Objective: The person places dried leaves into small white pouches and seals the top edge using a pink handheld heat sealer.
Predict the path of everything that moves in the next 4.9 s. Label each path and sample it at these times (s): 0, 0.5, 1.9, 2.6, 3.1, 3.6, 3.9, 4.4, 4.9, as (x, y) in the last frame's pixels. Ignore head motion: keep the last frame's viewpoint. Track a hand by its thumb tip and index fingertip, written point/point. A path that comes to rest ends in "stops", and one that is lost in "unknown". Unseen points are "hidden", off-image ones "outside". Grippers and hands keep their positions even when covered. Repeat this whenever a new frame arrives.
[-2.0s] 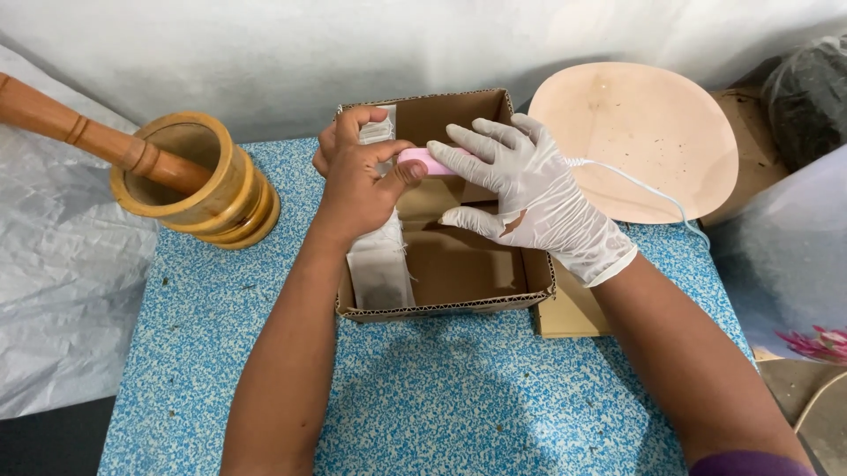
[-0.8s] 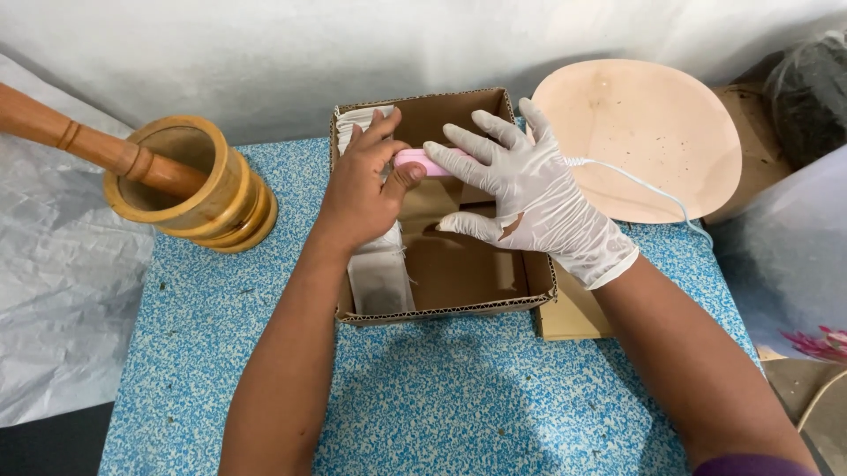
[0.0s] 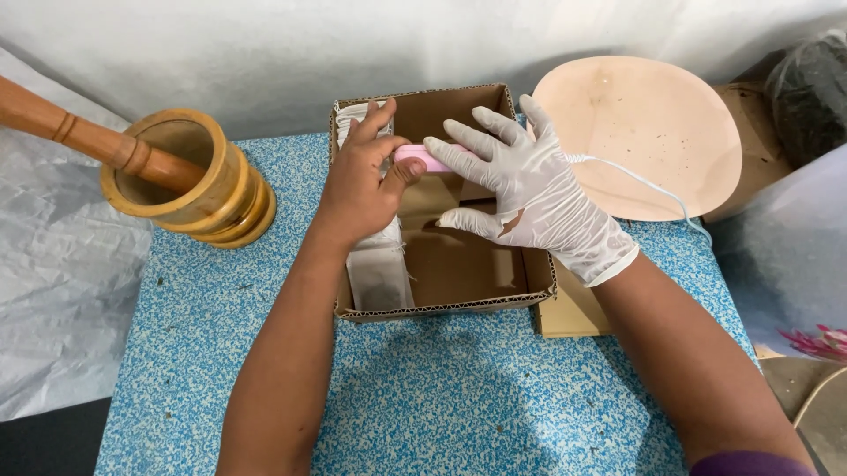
left hand: (425, 159)/(417, 156) (416, 148)/(405, 136) (419, 153)/(410, 145) (419, 152)/(409, 143) (420, 154)/(408, 142) (419, 150)/(408, 138) (419, 152)/(410, 141) (420, 151)/(412, 147) (421, 152)/(413, 149)

